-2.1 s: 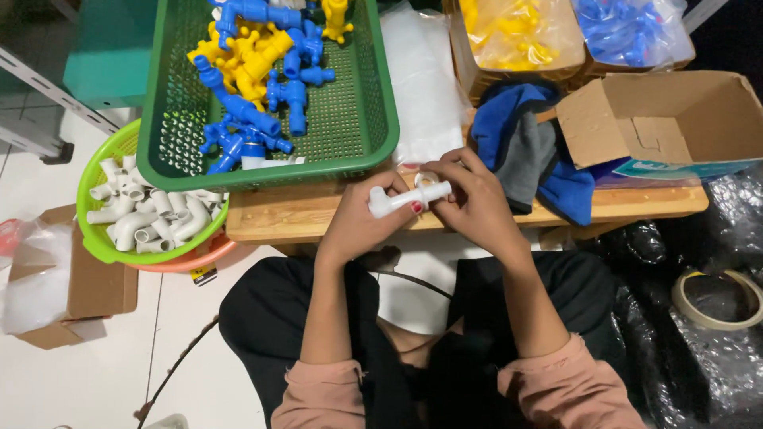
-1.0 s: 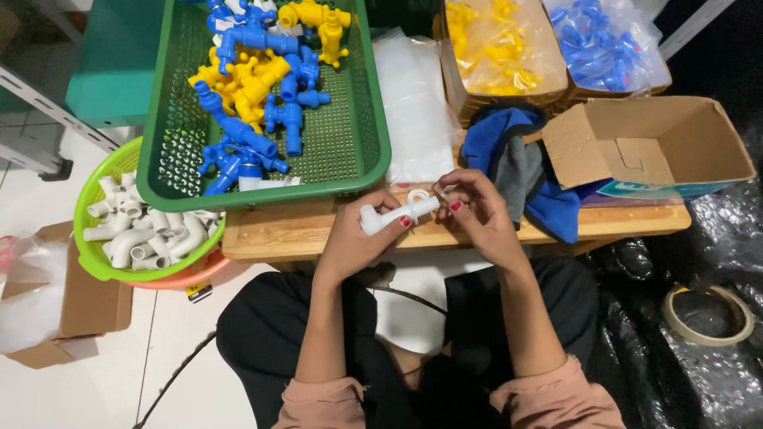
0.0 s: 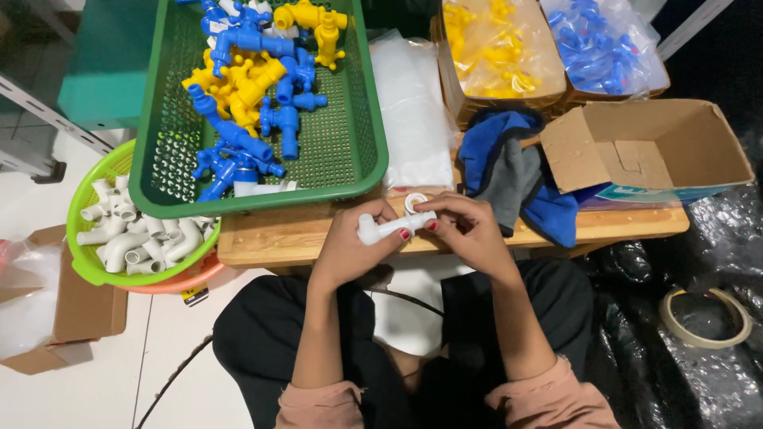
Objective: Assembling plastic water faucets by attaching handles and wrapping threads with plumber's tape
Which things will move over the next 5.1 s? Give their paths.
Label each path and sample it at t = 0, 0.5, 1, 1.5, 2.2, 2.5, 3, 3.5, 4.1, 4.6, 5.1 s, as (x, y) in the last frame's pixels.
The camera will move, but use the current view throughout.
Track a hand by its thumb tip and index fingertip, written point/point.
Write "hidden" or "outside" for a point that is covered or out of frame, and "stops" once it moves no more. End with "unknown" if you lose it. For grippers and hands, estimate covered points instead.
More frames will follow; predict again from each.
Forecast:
white plastic faucet spout: (396, 226) (397, 224) (397, 225) (399, 226) (401, 227) (402, 228) (403, 236) (400, 229) (400, 228) (403, 230) (409, 236)
small translucent washer ring: (415, 218) (410, 208) (410, 220) (414, 225) (415, 225) (416, 227) (418, 236) (415, 229) (414, 228) (418, 232) (424, 238)
right hand: (424, 222)/(418, 210) (413, 234)/(407, 188) (415, 231)/(409, 208) (418, 232)/(412, 213) (415, 235)/(413, 215) (417, 236)/(417, 217) (420, 243)/(418, 223) (418, 241)/(417, 217) (416, 237)/(415, 217) (416, 242)/(420, 223) (423, 239)/(428, 232)

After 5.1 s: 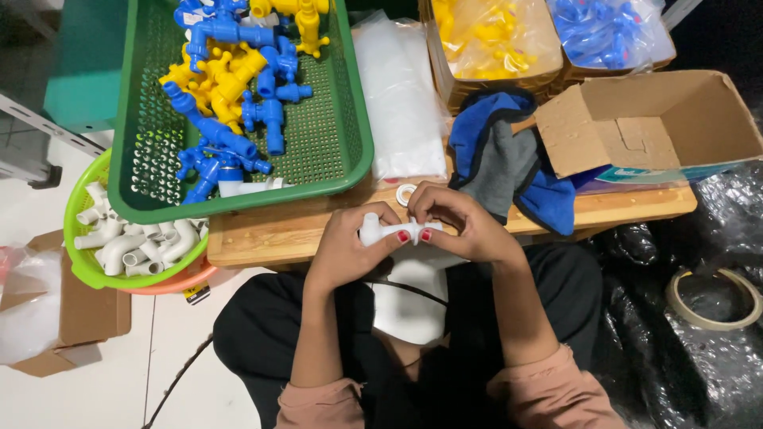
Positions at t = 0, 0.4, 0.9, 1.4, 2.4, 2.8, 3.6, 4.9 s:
small translucent washer ring: (415, 231) (417, 230) (412, 230) (417, 227) (420, 230) (416, 228) (415, 227) (445, 202)
left hand: (408, 235)/(399, 232) (412, 235)/(401, 231) (407, 232)/(398, 231) (412, 231)/(401, 228) (413, 231)/(403, 227) (409, 231)/(400, 228) (406, 231)/(397, 230) (397, 221)/(390, 223)
right hand: (413, 233)/(419, 225) (417, 233)/(420, 222) (413, 237)/(420, 224) (417, 236)/(422, 220) (421, 234)/(427, 224) (420, 233)/(425, 220) (427, 217)/(422, 222) (451, 188)/(450, 186)

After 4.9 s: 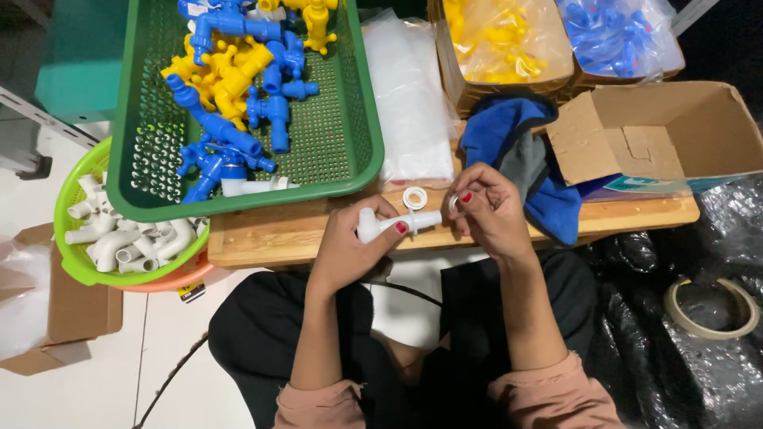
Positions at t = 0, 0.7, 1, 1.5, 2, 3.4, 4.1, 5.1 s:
small translucent washer ring: (453, 206) (429, 201) (412, 209) (409, 215) (410, 216) (415, 226) (415, 223) (408, 219)
right hand: (460, 192)/(458, 190) (447, 208)/(430, 199) (440, 217)/(429, 201) (428, 225)/(425, 202) (425, 224)/(419, 201) (431, 197)/(440, 234) (416, 234)/(420, 215) (431, 226)/(424, 205)

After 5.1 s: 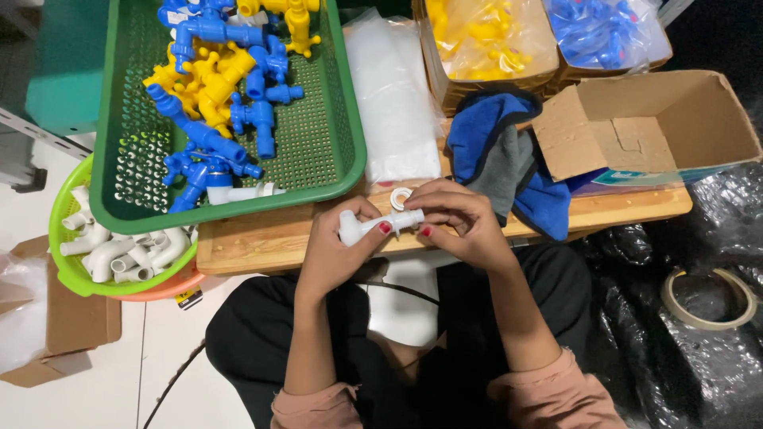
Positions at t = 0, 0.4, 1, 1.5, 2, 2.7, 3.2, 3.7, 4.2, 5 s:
left hand: (388, 223)/(381, 228) (389, 222)/(382, 227) (390, 224)/(382, 231) (394, 224)/(384, 230) (397, 227)/(387, 232) (393, 229)/(384, 232) (396, 228)/(388, 232) (398, 229)/(390, 231) (397, 236)/(399, 184) (394, 230)/(399, 200)
right hand: (417, 227)/(410, 206) (410, 227)/(407, 202) (408, 230)/(404, 206) (406, 231)/(403, 209) (405, 233)/(403, 209) (407, 235)/(409, 216) (406, 236)/(404, 217) (407, 234)/(402, 207) (414, 226)/(424, 205) (416, 209)/(416, 186)

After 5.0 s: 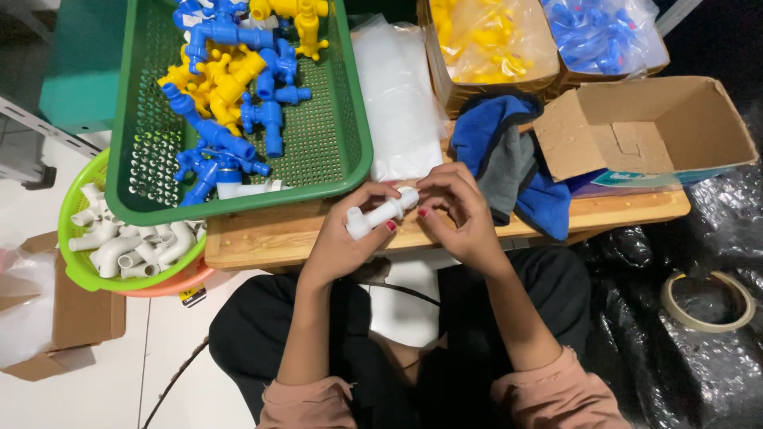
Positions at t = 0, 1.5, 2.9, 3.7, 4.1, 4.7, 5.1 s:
white plastic faucet spout: (381, 214) (385, 229) (386, 224) (386, 224) (386, 225) stops
small translucent washer ring: (399, 209) (398, 224) (400, 222) (401, 223) stops
left hand: (398, 225)/(404, 197) (402, 238)/(402, 221) (399, 234)/(389, 222) (397, 236)/(391, 223) (400, 237)/(392, 223) (405, 240)/(395, 225) (405, 241)/(397, 223)
right hand: (419, 206)/(420, 184) (416, 203)/(416, 197) (416, 229)/(410, 208) (415, 231)/(409, 211) (414, 234)/(408, 211) (413, 235)/(407, 207) (410, 237)/(408, 177)

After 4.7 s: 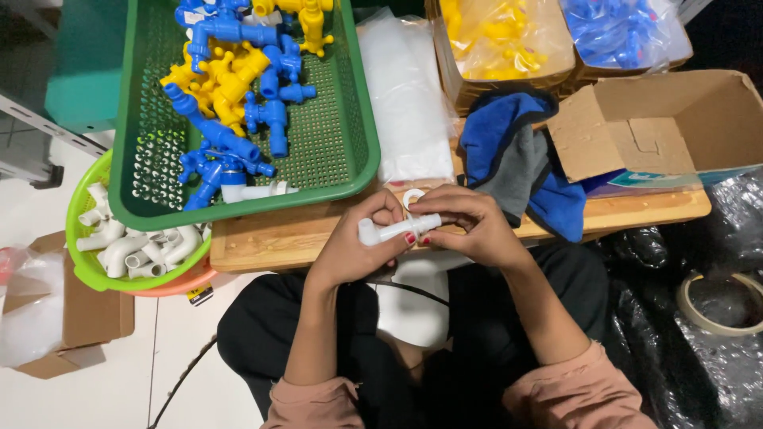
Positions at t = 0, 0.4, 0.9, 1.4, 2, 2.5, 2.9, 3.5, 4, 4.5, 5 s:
left hand: (413, 243)/(403, 227) (414, 243)/(405, 225) (410, 229)/(419, 202) (410, 233)/(419, 205) (401, 231)/(415, 208) (399, 232)/(411, 214) (397, 229)/(410, 212) (407, 233)/(408, 205) (409, 231)/(401, 207) (409, 234)/(402, 219) (409, 229)/(403, 206)
right hand: (422, 237)/(416, 208) (419, 239)/(416, 177) (419, 231)/(427, 195) (449, 202)/(445, 193) (451, 196)/(443, 195) (444, 197)/(436, 195) (433, 214)/(425, 207) (420, 226)/(415, 207) (418, 231)/(408, 205) (419, 235)/(410, 213) (425, 219)/(418, 184)

